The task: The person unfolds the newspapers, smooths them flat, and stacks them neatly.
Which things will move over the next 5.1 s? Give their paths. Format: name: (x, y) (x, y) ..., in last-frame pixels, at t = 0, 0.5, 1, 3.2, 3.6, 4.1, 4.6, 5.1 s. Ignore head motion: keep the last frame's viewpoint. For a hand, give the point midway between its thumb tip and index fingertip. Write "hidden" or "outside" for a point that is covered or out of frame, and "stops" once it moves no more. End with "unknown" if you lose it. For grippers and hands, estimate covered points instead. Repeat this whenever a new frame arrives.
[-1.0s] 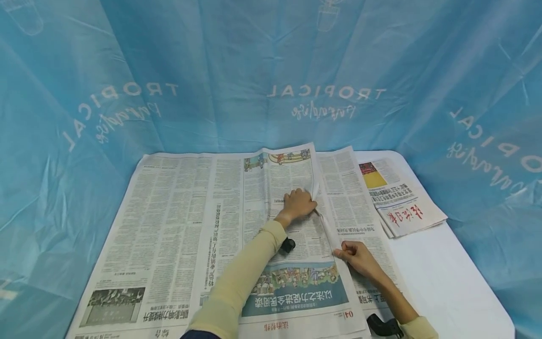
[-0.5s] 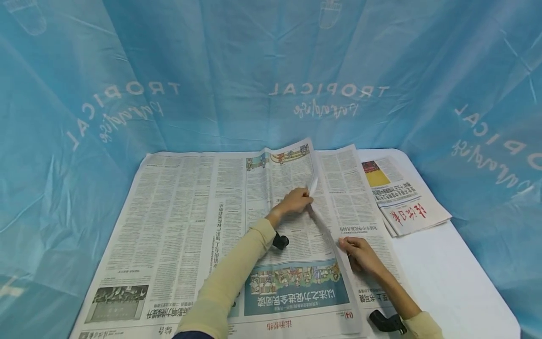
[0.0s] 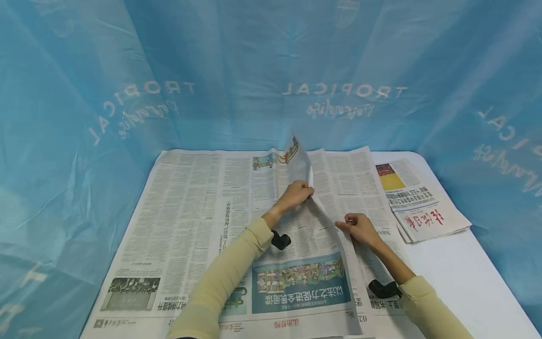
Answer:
large Chinese newspaper sheet: (298, 235) (300, 237) (295, 237) (290, 236) (278, 234) (265, 234) (258, 232) (263, 229)
left hand: (309, 193) (296, 189) (272, 183) (245, 222) (210, 226) (174, 225) (143, 224) (138, 223)
right hand: (343, 227) (345, 229) (352, 230) (355, 228) (358, 227) (365, 226) (379, 226) (387, 226)

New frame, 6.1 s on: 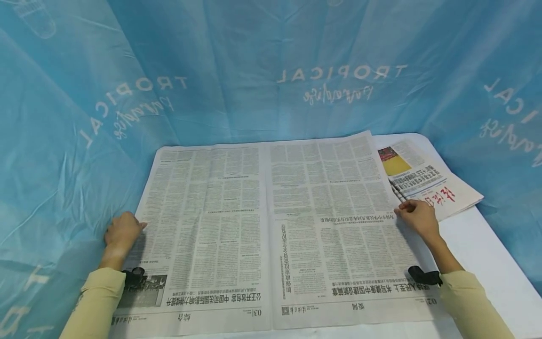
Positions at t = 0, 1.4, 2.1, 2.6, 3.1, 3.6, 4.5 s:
Chinese newspaper with red masthead: (421, 179) (421, 179) (420, 180) (417, 189) (401, 195) (364, 203) (317, 213)
left hand: (141, 229) (165, 210) (240, 206) (269, 210) (283, 207) stops
right hand: (401, 211) (415, 206) (426, 213) (424, 213) (402, 224) (368, 232) (311, 246)

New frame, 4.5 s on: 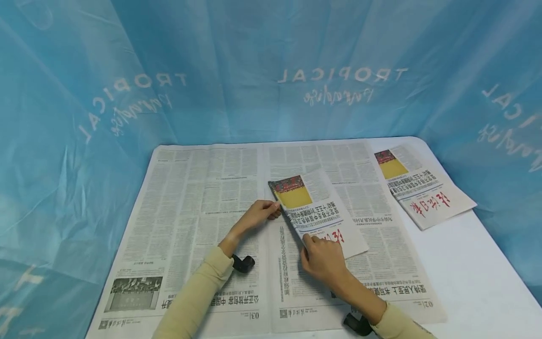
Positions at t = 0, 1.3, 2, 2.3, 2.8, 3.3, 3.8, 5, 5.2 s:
Chinese newspaper with red masthead: (316, 214) (291, 227) (283, 229) (283, 230) (283, 230) (283, 234) (282, 231) (284, 230) (288, 231)
left hand: (281, 207) (262, 212) (247, 198) (252, 188) (257, 191) (254, 198) (261, 191) (258, 186) (254, 187)
right hand: (309, 247) (309, 246) (313, 247) (313, 248) (314, 248) (314, 251) (320, 239) (312, 241) (313, 242)

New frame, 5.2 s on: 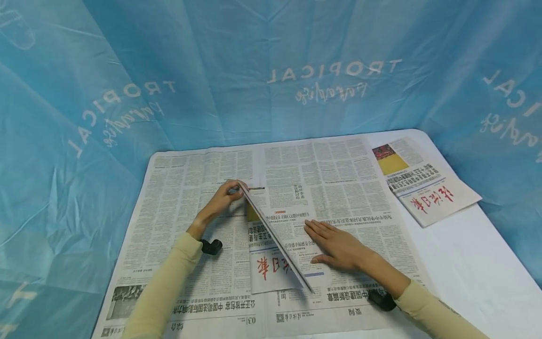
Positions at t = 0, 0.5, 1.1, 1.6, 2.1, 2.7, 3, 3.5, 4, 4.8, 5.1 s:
Chinese newspaper with red masthead: (282, 234) (276, 237) (266, 242) (268, 241) (272, 239) (272, 239) (272, 240) (270, 239) (268, 234) (269, 221) (266, 209)
left hand: (247, 190) (249, 203) (225, 213) (215, 209) (211, 209) (215, 211) (215, 213) (218, 215) (218, 213) (210, 203) (206, 197)
right hand: (309, 244) (308, 244) (318, 242) (327, 245) (334, 229) (327, 202) (326, 205) (327, 203) (327, 203) (326, 204) (329, 196)

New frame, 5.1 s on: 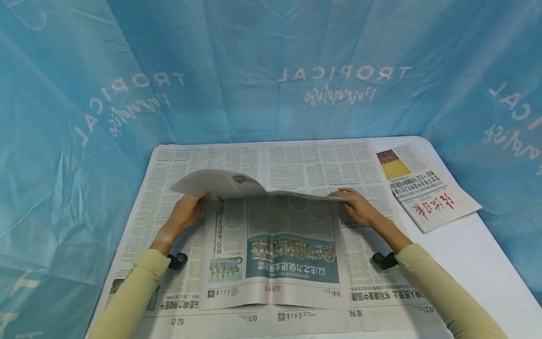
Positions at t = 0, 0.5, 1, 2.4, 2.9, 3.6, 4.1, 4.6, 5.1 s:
Chinese newspaper with red masthead: (271, 207) (274, 205) (273, 206) (274, 219) stops
left hand: (211, 193) (214, 188) (217, 196) (213, 208) (213, 207) (232, 194) (307, 193) (331, 195) (333, 197)
right hand: (334, 197) (332, 191) (333, 195) (336, 208) (337, 226) (341, 237) stops

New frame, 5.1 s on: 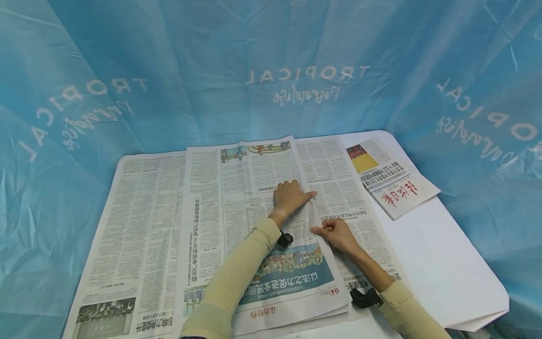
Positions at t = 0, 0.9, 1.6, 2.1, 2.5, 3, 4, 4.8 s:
Chinese newspaper with red masthead: (256, 223) (256, 222) (252, 219) (262, 220) (271, 220) (270, 220) (265, 222) (245, 226)
left hand: (308, 195) (307, 196) (298, 193) (280, 189) (260, 194) (233, 196) (198, 217) (150, 229)
right hand: (317, 234) (317, 233) (315, 207) (316, 203) (319, 201) (326, 201) (333, 203) (340, 204)

